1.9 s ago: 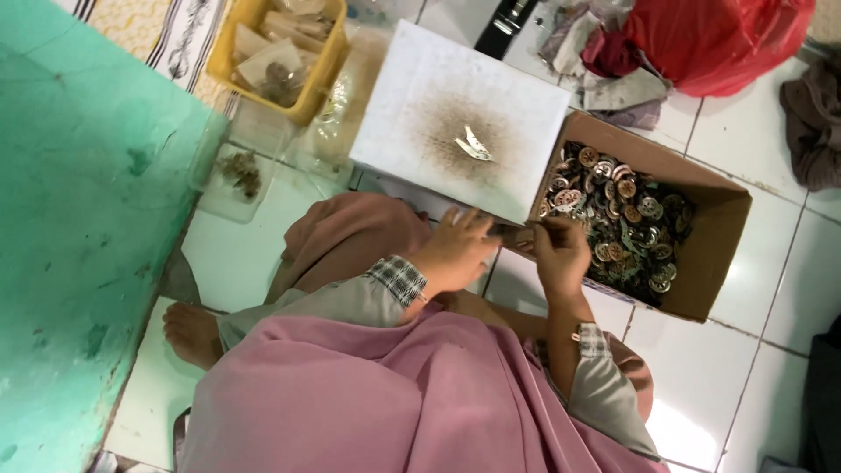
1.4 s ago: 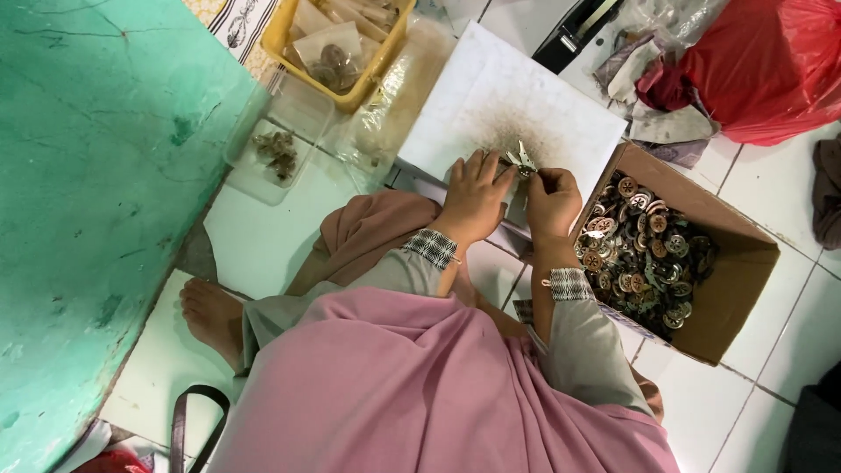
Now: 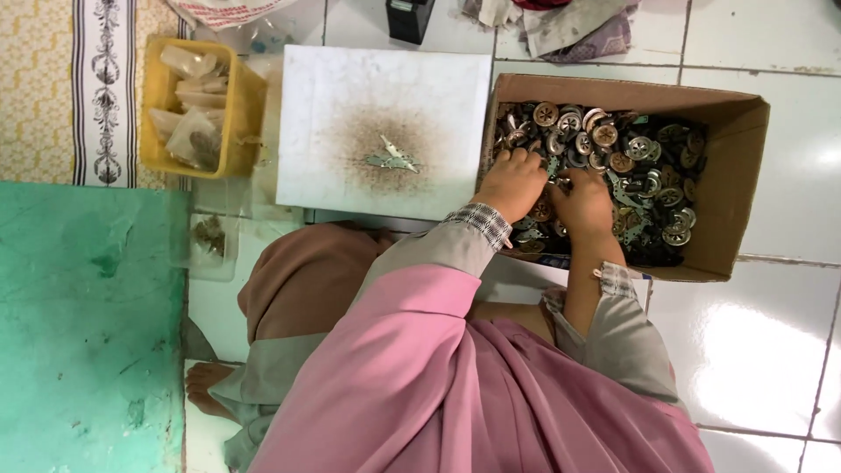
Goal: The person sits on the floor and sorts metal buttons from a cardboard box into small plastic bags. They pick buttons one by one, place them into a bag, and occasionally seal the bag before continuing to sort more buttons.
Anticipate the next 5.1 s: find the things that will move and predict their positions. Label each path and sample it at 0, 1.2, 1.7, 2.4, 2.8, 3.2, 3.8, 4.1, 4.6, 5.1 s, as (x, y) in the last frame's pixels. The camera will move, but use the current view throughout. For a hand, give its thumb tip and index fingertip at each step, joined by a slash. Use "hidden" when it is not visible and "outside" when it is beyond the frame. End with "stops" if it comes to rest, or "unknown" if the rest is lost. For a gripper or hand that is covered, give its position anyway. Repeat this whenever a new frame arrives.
flat metal plate: hidden (530, 187) (406, 155) (418, 156) hidden hidden hidden hidden hidden hidden
left hand: (528, 183)/(531, 185) (502, 190)/(514, 176) (386, 139)/(392, 132) (404, 149)/(401, 145) (494, 204)/(506, 187) (501, 203)/(494, 205) stops
right hand: (552, 189)/(561, 178) (544, 194)/(543, 189) (433, 134)/(432, 132) (434, 152)/(432, 149) (526, 172)/(527, 166) (552, 172)/(556, 163) (543, 189)/(547, 175) (546, 189)/(548, 177) (545, 195)/(547, 178) (539, 192)/(546, 179)

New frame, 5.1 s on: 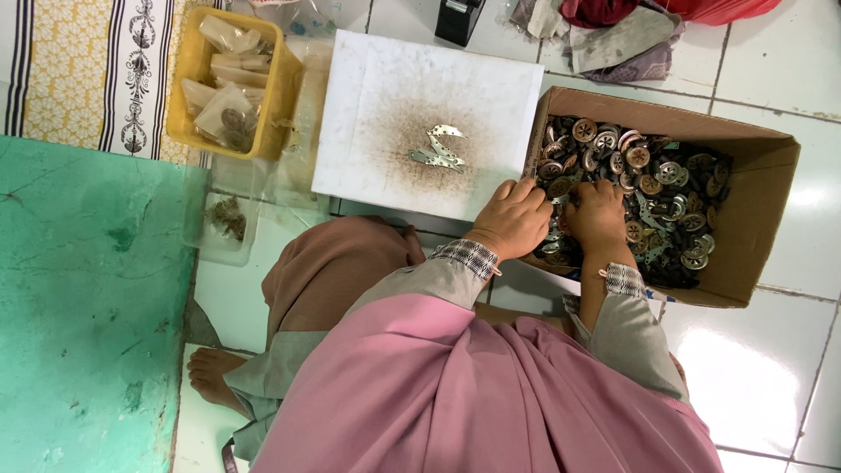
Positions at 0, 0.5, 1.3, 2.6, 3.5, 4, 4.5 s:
flat metal plate: hidden hidden (560, 226) (449, 172) (437, 167) stops
left hand: (551, 213)/(542, 213) (554, 214)/(543, 214) (540, 244)/(551, 222) (433, 198)/(434, 184) (552, 240)/(549, 236) (553, 239)/(544, 236) (488, 285)/(499, 272)
right hand: (570, 206)/(577, 194) (571, 206)/(577, 198) (563, 231)/(566, 229) (466, 181)/(470, 173) (565, 229)/(557, 226) (566, 224)/(557, 228) (528, 247)/(529, 239)

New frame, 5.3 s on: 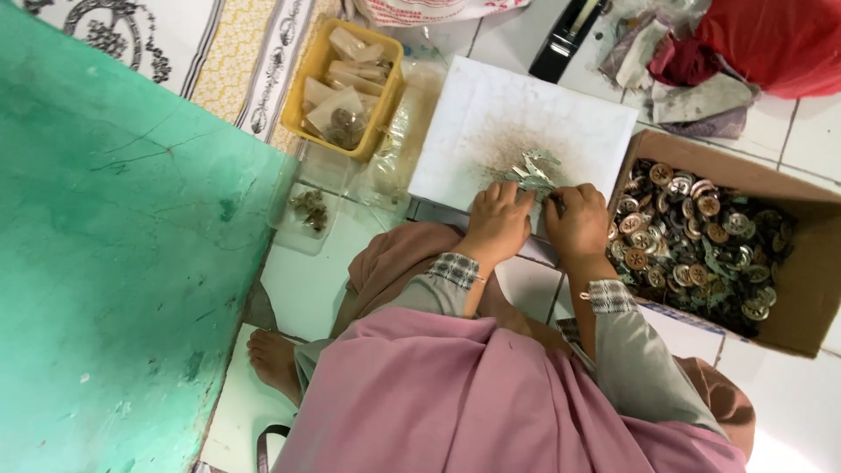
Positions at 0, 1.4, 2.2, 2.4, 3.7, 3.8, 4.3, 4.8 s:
left hand: (523, 219)/(530, 197) (640, 275)/(639, 267) (651, 289)/(649, 272) (666, 278)/(684, 255) (542, 212)/(546, 184) (550, 219)/(558, 193) (660, 287)/(668, 270) (648, 276)/(648, 260)
right hand: (551, 202)/(558, 196) (716, 279)/(722, 266) (709, 275)/(704, 271) (705, 268)/(697, 261) (555, 197)/(560, 190) (563, 204)/(567, 194) (711, 266)/(715, 258) (684, 256)/(702, 256)

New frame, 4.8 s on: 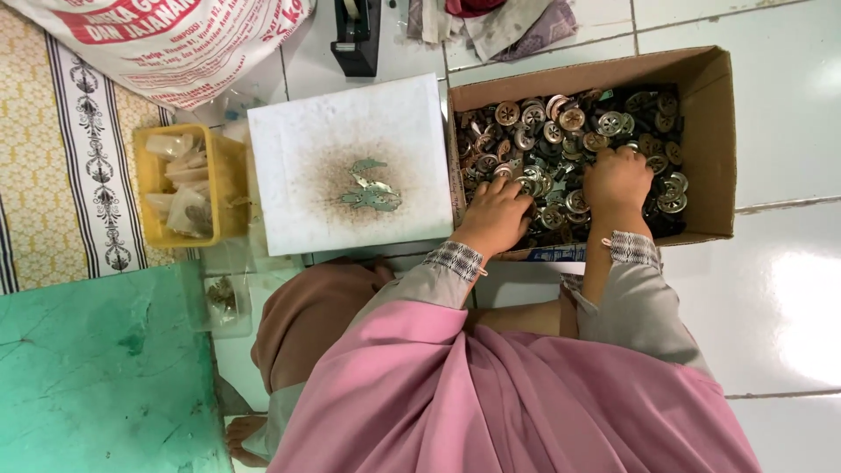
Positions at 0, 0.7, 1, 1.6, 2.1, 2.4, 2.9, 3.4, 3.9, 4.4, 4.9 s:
flat metal plate: hidden (589, 164) (545, 194) (420, 224) (382, 185) hidden hidden hidden hidden hidden hidden
left hand: (529, 222)/(525, 205) (527, 206)/(530, 201) (498, 217)/(505, 196) (399, 226)/(402, 227) (389, 213)/(378, 193) (412, 223)/(410, 205) (507, 237)/(497, 232) (504, 236)/(497, 230) (502, 236)/(496, 230) (505, 234)/(497, 230) (493, 247)/(490, 233)
right hand: (586, 171)/(606, 161) (592, 182)/(595, 182) (557, 208)/(550, 204) (441, 235)/(439, 231) (407, 191)/(403, 183) (468, 198)/(464, 188) (608, 206)/(603, 200) (572, 194)/(566, 177) (549, 200)/(541, 185) (523, 225)/(524, 217) (513, 223)/(515, 213)

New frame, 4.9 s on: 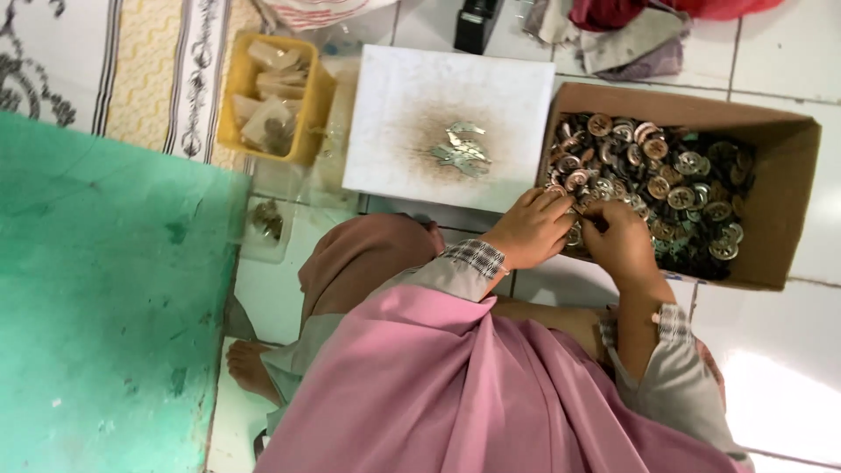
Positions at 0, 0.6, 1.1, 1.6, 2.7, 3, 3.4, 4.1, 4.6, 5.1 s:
flat metal plate: (578, 212) (464, 164) hidden hidden hidden hidden hidden hidden hidden hidden
flat metal plate: hidden hidden hidden hidden (523, 248) (482, 183) (471, 168) hidden hidden hidden
left hand: (571, 233)/(570, 220) (463, 208)/(461, 173) (521, 234)/(524, 203) (604, 248)/(597, 231) (496, 269)/(510, 244) (458, 218)/(463, 186) (457, 205)/(457, 180) (319, 241)/(339, 243) (324, 224)/(325, 216) (324, 222)/(327, 216)
right hand: (581, 222)/(585, 214) (479, 170)/(481, 162) (568, 202)/(568, 189) (676, 254)/(687, 252) (535, 252)/(534, 244) (499, 185)/(502, 180) (491, 182)/(489, 164) (412, 238)/(415, 235) (331, 188)/(339, 183) (338, 184)/(349, 192)

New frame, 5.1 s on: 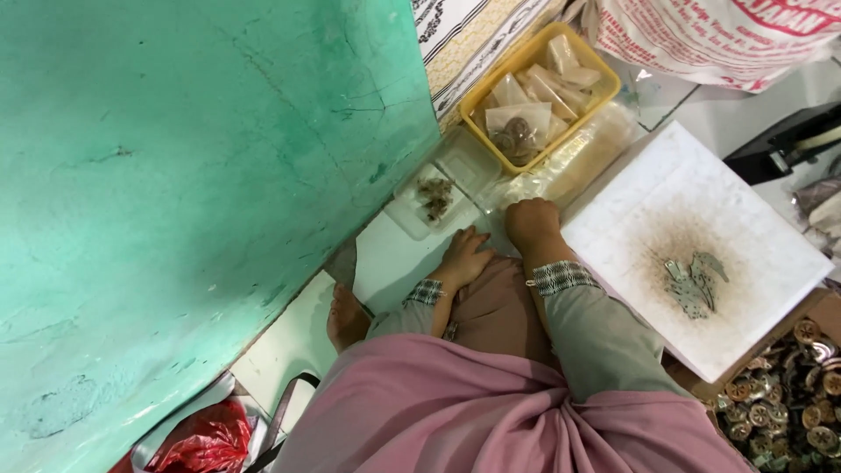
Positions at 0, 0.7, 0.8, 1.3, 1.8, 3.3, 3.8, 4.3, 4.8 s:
small clear plastic bag: (523, 194) (562, 340) (582, 379) (683, 426) (655, 418) outside outside outside (648, 465)
left hand: (494, 247)/(487, 234) (567, 303)/(546, 249) (598, 369)/(587, 287) (621, 387)/(638, 390) (622, 394)/(637, 395) outside outside (627, 472)/outside (626, 455)/(624, 450)
right hand: (522, 215)/(522, 227) (539, 388)/(540, 372) (557, 423)/(558, 408) outside (688, 431)/(718, 425) outside outside outside outside/(653, 472)

